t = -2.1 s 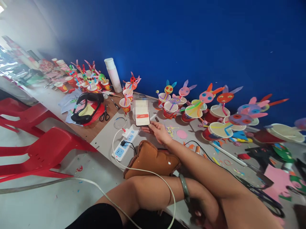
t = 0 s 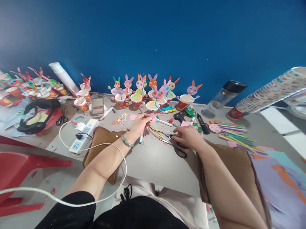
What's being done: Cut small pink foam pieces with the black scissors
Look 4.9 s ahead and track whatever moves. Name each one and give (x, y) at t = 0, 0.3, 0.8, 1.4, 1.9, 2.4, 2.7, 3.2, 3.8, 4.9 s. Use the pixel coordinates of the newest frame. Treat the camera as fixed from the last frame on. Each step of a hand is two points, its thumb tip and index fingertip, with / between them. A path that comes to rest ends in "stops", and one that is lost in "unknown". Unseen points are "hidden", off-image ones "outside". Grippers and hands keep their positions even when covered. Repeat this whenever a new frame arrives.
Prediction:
black scissors: (178, 148) (178, 150) (177, 145) (189, 138) (178, 127) (169, 131) (165, 133) stops
small pink foam piece: (153, 118) (154, 117) (154, 119) (155, 119) (155, 121) (156, 120) (157, 122) stops
left hand: (152, 117)/(150, 117) (153, 117)/(149, 118) (154, 119)/(149, 120) (156, 120)/(149, 121) (155, 121)/(155, 120) (157, 119)/(155, 120) (157, 119)/(155, 122) (157, 119)/(155, 122) stops
right hand: (174, 135)/(175, 134) (169, 141)/(171, 141) (183, 150)/(181, 146) (188, 138)/(193, 138) (171, 132)/(175, 132) (163, 138)/(166, 136) (161, 139)/(164, 141) stops

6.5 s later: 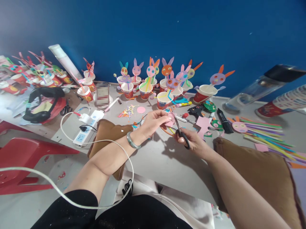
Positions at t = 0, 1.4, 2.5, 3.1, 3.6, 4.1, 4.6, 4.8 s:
black scissors: (180, 131) (181, 131) (182, 131) (185, 127) stops
left hand: (172, 117)/(168, 119) (174, 117)/(168, 121) (172, 117)/(169, 118) (171, 113)/(169, 116) (165, 119)/(169, 115) (164, 124)/(165, 122) stops
right hand: (176, 138)/(179, 140) (177, 138)/(180, 141) (176, 138)/(181, 141) (180, 134)/(184, 137) stops

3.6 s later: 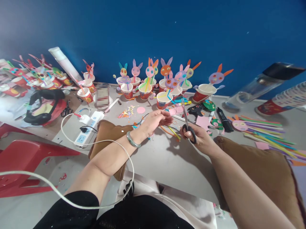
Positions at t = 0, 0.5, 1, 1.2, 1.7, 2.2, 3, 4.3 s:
black scissors: (187, 125) (187, 124) (186, 124) (186, 124) (185, 125) (181, 127) (180, 130) (180, 130)
left hand: (165, 119)/(169, 115) (164, 124)/(165, 121) (163, 124)/(163, 121) (162, 124)/(163, 121) (160, 124)/(162, 121) (171, 123)/(170, 118) (174, 115)/(171, 119) (173, 116)/(170, 118)
right hand: (182, 131)/(186, 136) (181, 131)/(185, 136) (181, 131)/(184, 136) (181, 132)/(184, 136) (179, 132)/(183, 136) (174, 134)/(179, 137) (173, 137)/(178, 139) (174, 137)/(179, 140)

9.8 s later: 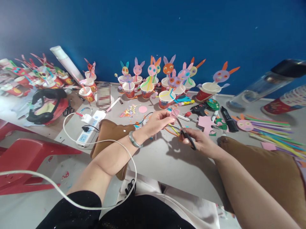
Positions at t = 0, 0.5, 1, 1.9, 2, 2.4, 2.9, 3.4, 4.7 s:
left hand: (175, 118)/(172, 122) (176, 117)/(171, 121) (174, 117)/(171, 120) (173, 113)/(170, 119) (171, 109)/(170, 119) (179, 117)/(173, 121) stops

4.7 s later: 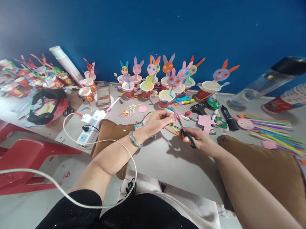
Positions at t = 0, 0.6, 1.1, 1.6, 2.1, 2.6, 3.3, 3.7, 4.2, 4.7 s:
black scissors: (184, 131) (184, 130) (185, 131) (185, 131) (185, 131) (192, 124) (197, 122) (194, 121) (194, 120) (186, 125)
left hand: (177, 117)/(172, 121) (176, 117)/(172, 120) (175, 117)/(171, 120) (173, 116)/(169, 119) (176, 114)/(170, 118) (176, 113)/(174, 118) (174, 130)/(171, 134) (161, 139)/(158, 140) (174, 130)/(177, 127) (182, 130)/(180, 129)
right hand: (179, 138)/(185, 140) (180, 138)/(185, 140) (180, 139)/(186, 140) (180, 138)/(187, 140) (180, 137)/(185, 141) (183, 131)/(187, 134) (182, 127)/(189, 128) (181, 127)/(189, 127) (182, 126)/(189, 126) (178, 133)/(186, 134)

